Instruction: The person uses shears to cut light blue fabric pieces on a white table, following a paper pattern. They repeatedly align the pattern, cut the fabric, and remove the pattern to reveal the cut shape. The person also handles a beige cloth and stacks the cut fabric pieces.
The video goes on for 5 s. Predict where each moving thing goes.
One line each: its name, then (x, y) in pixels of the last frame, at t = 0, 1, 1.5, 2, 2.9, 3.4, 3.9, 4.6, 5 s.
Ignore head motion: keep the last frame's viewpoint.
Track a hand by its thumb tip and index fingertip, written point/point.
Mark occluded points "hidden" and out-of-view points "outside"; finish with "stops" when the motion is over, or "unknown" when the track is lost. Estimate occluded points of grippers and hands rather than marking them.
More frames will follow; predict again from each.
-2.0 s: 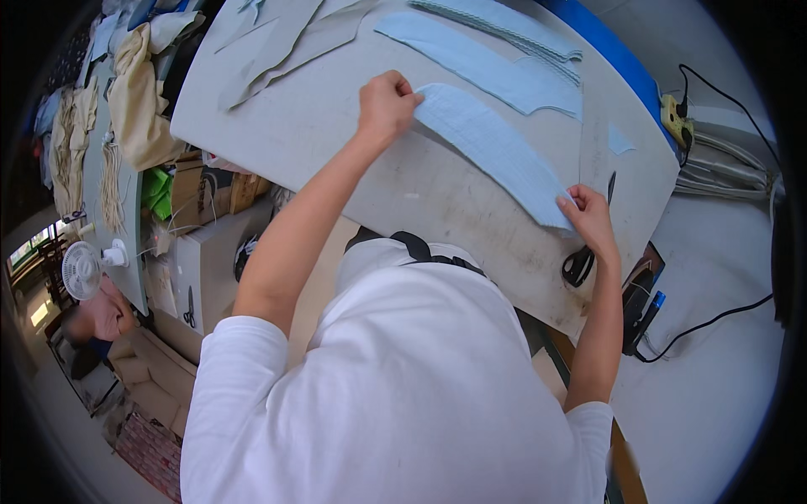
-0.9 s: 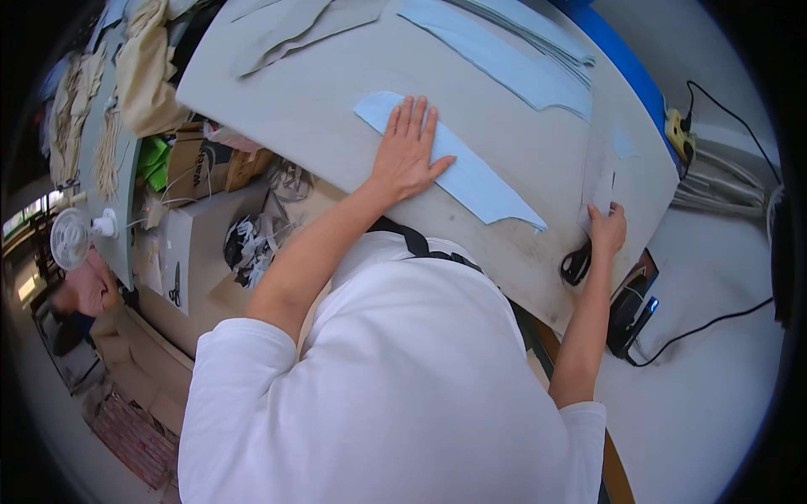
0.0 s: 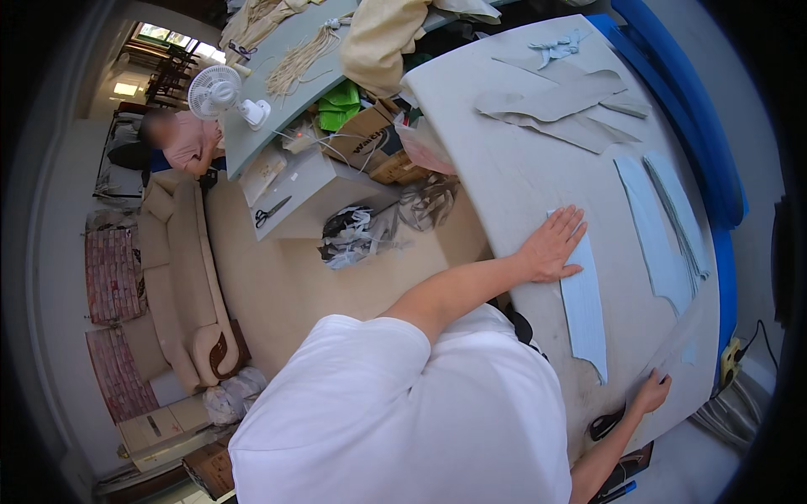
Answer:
white paper pattern: (675, 343) (580, 293) (574, 285) (574, 285) (579, 296) (579, 296) (585, 297) (588, 313) (588, 313)
black tailor's shears: (614, 418) (614, 418) (614, 418) (614, 418) (614, 418) (614, 418) (614, 418) (628, 406) (549, 434)
right hand: (657, 369)/(667, 376) (586, 329)/(582, 332) (585, 316)/(580, 320) (585, 318)/(581, 323) (590, 349)/(587, 360) (587, 348)/(588, 353) (587, 348)/(589, 356) (597, 415)/(608, 418) (517, 441)/(507, 449)

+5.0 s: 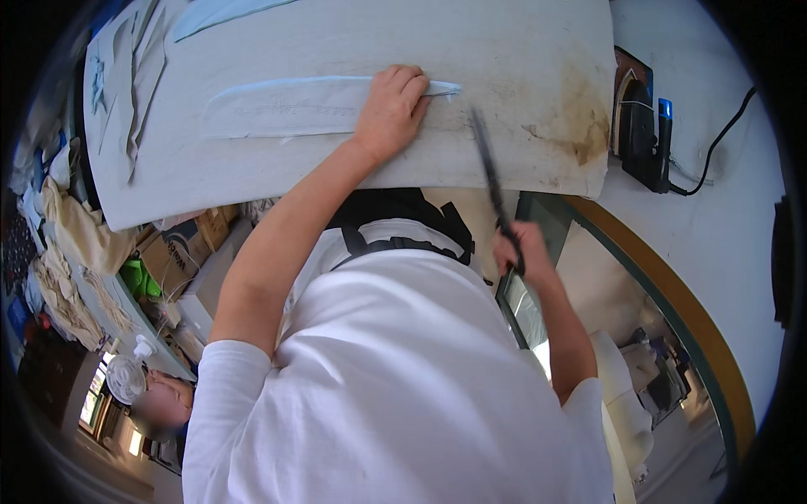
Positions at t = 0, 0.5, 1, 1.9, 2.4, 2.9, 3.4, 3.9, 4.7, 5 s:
black tailor's shears: (496, 195) (457, 177) (458, 175) (511, 154) (558, 77) (558, 77) (558, 77) (555, 70) (540, 122) (541, 115)
small blue fabric scraps: hidden hidden hidden (474, 71) (452, 70) (477, 132) hidden hidden hidden hidden
left hand: (428, 100)/(428, 85) (427, 97)/(433, 82) (428, 97)/(433, 82) (428, 99)/(434, 82) (437, 96)/(440, 82) (438, 96)/(440, 84) (389, 103)/(388, 74) (370, 114)/(328, 99) (412, 89)/(350, 91) (416, 88)/(351, 92)
right hand: (491, 234)/(499, 248) (444, 209)/(448, 229) (434, 207)/(444, 227) (482, 177)/(483, 196) (451, 41)/(442, 31) (489, 139)/(493, 125) (498, 165)/(500, 163) (549, 116)/(557, 100) (574, 158)/(586, 161) (575, 146)/(590, 147)

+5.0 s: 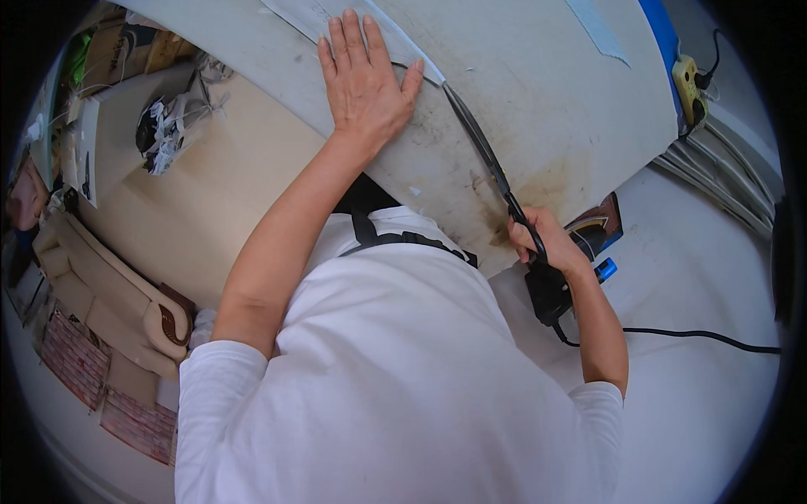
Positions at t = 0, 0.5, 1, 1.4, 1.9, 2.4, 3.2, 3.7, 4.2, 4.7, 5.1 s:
black tailor's shears: (501, 179) (498, 163) (494, 161) (489, 157) (486, 150) (487, 151) (481, 140) (475, 129) (466, 115) (461, 105) (456, 102)
right hand: (505, 227)/(517, 239) (501, 206)/(515, 219) (497, 202)/(513, 215) (492, 201)/(512, 218) (487, 192)/(508, 209) (489, 200)/(511, 211) (485, 188)/(509, 204) (476, 180)/(499, 194) (466, 164)/(493, 183) (463, 160)/(487, 177) (454, 154)/(482, 173)

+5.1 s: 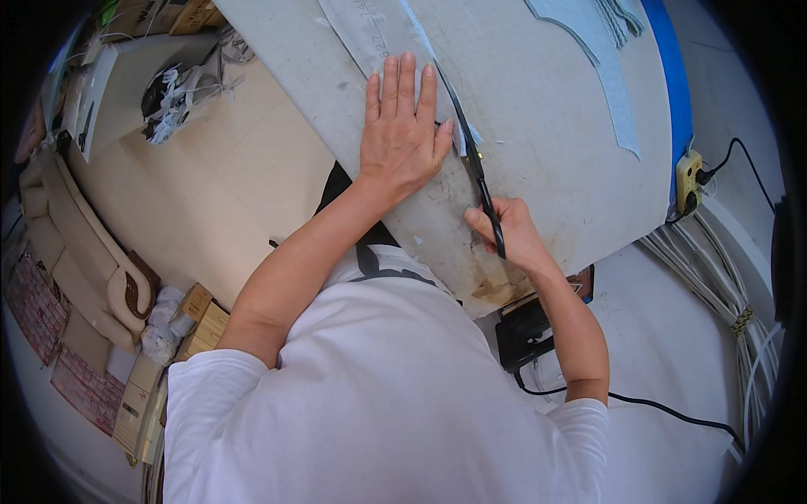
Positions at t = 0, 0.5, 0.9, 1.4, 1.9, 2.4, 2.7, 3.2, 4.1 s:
left hand: (449, 124)/(429, 70) (452, 107)/(434, 66) (399, 20)/outside (408, 23)/outside (418, 23)/outside (416, 19)/outside (418, 20)/outside (412, 16)/outside (402, 115)/(422, 79)

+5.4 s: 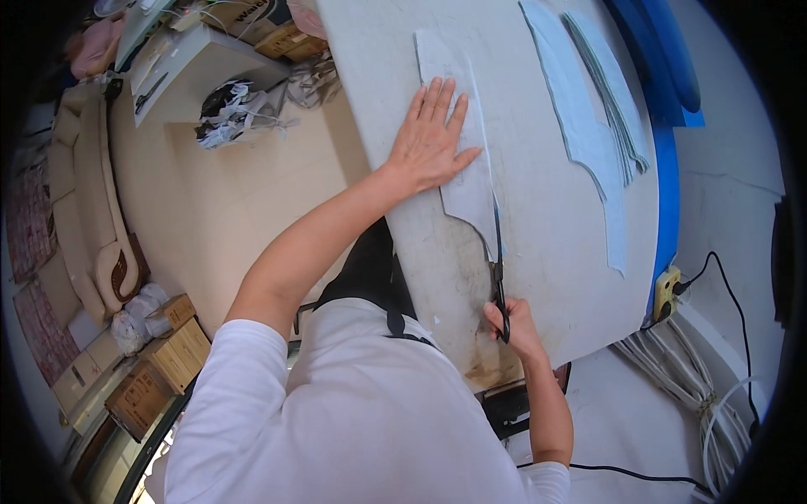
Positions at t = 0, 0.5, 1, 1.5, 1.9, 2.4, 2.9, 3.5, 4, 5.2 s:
black tailor's shears: (498, 270) (496, 267) (496, 262) (495, 261) (495, 257) (494, 250) (493, 239) (494, 228) (494, 218) (490, 205)
right hand: (482, 305)/(491, 323) (481, 304)/(494, 324) (481, 296)/(492, 318) (478, 296)/(490, 318) (476, 287)/(487, 310) (476, 285)/(488, 308) (474, 277)/(486, 301) (474, 267)/(490, 293) (478, 253)/(493, 283) (472, 245)/(483, 272)

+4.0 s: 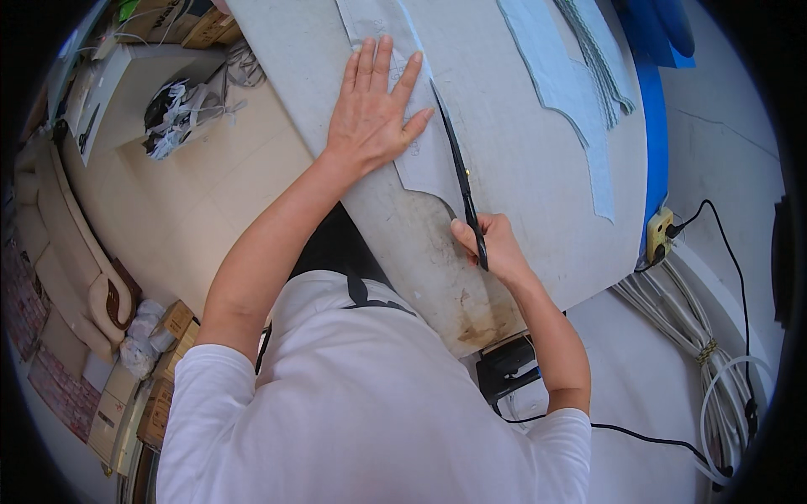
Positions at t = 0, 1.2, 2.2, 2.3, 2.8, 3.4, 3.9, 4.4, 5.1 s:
black tailor's shears: (463, 179) (456, 165) (453, 142) (453, 142) (457, 142) (457, 136) (455, 140) (453, 133) (446, 123)
left hand: (429, 109)/(420, 54) (426, 109)/(414, 54) (425, 112)/(413, 56) (426, 112)/(414, 56) (404, 66)/(407, 40) (399, 43)/(389, 20) (402, 46)/(381, 8) (402, 47)/(392, 7) (399, 47)/(391, 9)
right hand: (449, 222)/(471, 249) (441, 214)/(459, 238) (436, 185)/(456, 213) (435, 186)/(456, 214) (442, 182)/(463, 212) (443, 184)/(464, 210) (440, 185)/(462, 212) (435, 179)/(457, 207) (429, 169)/(454, 198)

